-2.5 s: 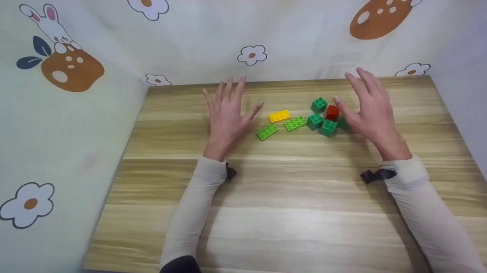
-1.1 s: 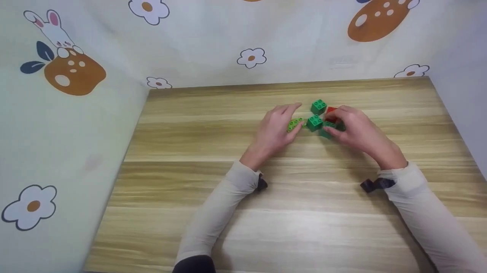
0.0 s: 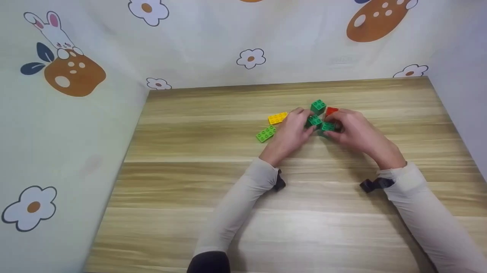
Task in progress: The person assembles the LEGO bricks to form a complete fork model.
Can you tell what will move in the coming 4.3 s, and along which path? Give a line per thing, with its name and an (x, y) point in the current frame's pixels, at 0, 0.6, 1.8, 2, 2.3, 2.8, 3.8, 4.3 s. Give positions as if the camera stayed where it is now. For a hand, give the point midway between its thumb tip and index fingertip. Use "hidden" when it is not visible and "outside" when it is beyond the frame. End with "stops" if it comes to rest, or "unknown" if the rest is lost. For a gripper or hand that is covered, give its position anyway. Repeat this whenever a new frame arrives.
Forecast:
green square brick: (314, 122) (308, 130) (298, 140) (298, 140) (298, 140) (298, 142) stops
green square brick: (326, 128) (327, 129) (311, 128) (309, 130) (307, 131) (303, 134) stops
left hand: (311, 124) (304, 131) (294, 141) stops
right hand: (323, 130) (323, 131) (308, 130) (306, 132) (302, 135) (299, 137) stops

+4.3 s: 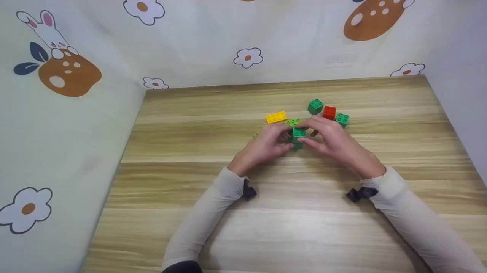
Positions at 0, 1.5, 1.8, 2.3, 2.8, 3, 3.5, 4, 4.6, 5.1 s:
green square brick: (298, 143) (297, 144) (297, 143) (297, 144) (297, 144) (297, 144) (297, 143) (297, 143) (299, 129) (296, 115)
green square brick: (299, 135) (298, 135) (298, 134) (298, 135) (298, 135) (298, 135) (298, 134) (298, 134) (303, 119) (299, 105)
left hand: (293, 142) (293, 141) (293, 142) (293, 141) (293, 142) (293, 142) (293, 143) (291, 142) (265, 136) (260, 137)
right hand: (294, 138) (294, 139) (294, 139) (293, 138) (294, 139) (294, 138) (298, 140) (297, 141) (301, 125) (298, 110)

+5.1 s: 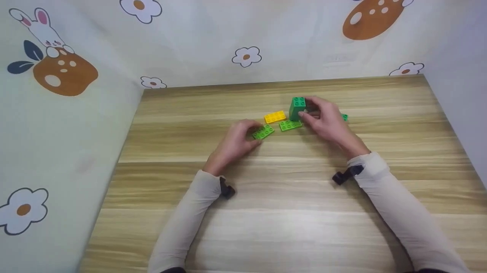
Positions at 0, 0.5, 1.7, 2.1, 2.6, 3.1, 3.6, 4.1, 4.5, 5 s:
lime green flat plate: (263, 133) (263, 133) (263, 133) (263, 133) (268, 139) (275, 141) stops
lime green flat plate: (291, 125) (291, 125) (290, 124) (291, 128) (295, 137) stops
left hand: (259, 137) (258, 138) (258, 138) (257, 138) (261, 142) (267, 145) stops
right hand: (297, 109) (292, 106) (293, 126) (295, 131) (299, 140) (299, 142) (301, 139) (329, 115) (338, 120) (337, 123)

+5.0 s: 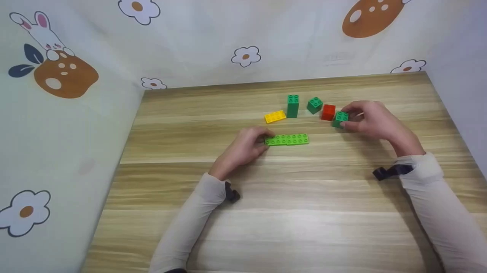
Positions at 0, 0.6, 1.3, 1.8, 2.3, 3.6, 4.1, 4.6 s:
green square brick: (340, 119) (327, 123) (312, 131) (306, 134) stops
right hand: (338, 122) (325, 126) (311, 135) (305, 137) (302, 138) (299, 140) stops

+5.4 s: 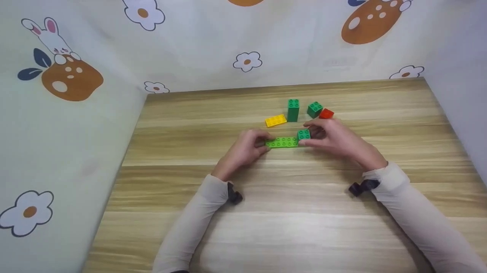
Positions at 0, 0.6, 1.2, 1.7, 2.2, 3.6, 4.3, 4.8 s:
red square brick: (326, 114) (326, 114) (326, 117) (321, 117) (313, 116) (294, 125) (290, 135) (289, 138)
right hand: (298, 137) (323, 114) (326, 119) (321, 119) (314, 117) (294, 127) (288, 137) (287, 139)

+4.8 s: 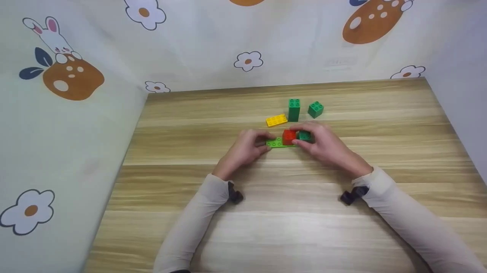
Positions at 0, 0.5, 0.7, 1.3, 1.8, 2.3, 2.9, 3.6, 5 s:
green square brick: (316, 109) (316, 109) (316, 109) (316, 109) (316, 109) (316, 109) (316, 109) (316, 109) (312, 100)
right hand: (288, 138) (285, 139) (285, 140) (286, 141) (286, 140) (293, 124) (315, 110) (313, 109) (312, 99)

